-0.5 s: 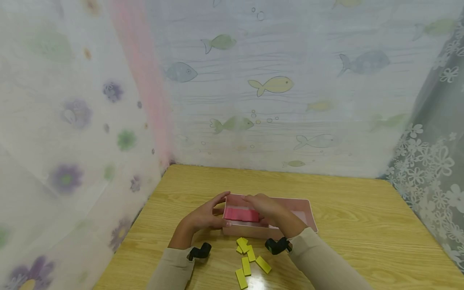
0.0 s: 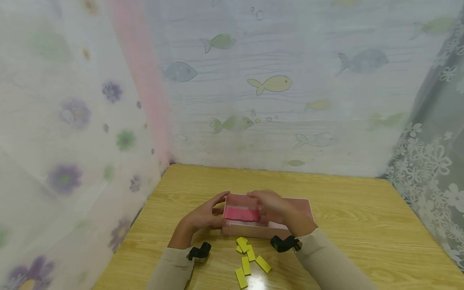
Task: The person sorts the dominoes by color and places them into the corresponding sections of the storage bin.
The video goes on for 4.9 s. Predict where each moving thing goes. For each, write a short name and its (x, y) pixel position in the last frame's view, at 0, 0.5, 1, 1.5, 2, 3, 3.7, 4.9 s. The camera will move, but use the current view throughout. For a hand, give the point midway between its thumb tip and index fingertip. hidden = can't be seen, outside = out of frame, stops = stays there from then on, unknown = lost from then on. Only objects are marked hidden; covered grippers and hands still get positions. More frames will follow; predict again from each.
yellow domino: (242, 244) (242, 244) (242, 244) (242, 244) (242, 244) (243, 244) (240, 247) (266, 224)
left hand: (228, 206) (228, 205) (229, 205) (229, 203) (224, 217) (242, 248) (242, 246) (264, 224)
right hand: (247, 195) (286, 188) (295, 202) (293, 205) stops

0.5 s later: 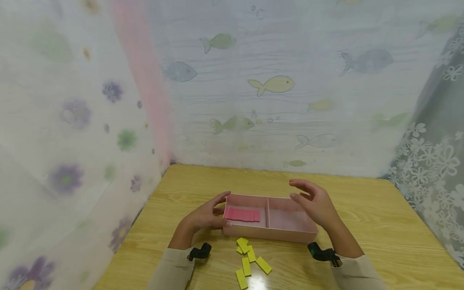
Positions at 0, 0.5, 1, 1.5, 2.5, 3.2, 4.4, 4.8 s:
yellow domino: (242, 245) (242, 245) (242, 245) (242, 245) (244, 246) (241, 249) (268, 225) (273, 217)
left hand: (228, 206) (230, 206) (230, 204) (225, 219) (243, 250) (243, 247) (265, 226) (271, 217)
right hand: (287, 188) (297, 203) (295, 206) stops

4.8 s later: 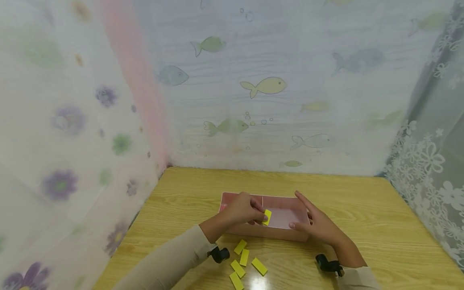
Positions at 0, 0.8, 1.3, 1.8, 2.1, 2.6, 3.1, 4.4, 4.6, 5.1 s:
yellow domino: (267, 217) (281, 209) (291, 211) (294, 214) (295, 214) (298, 216) hidden (301, 220) stops
left hand: (264, 217) (277, 209) (288, 212) (291, 215) stops

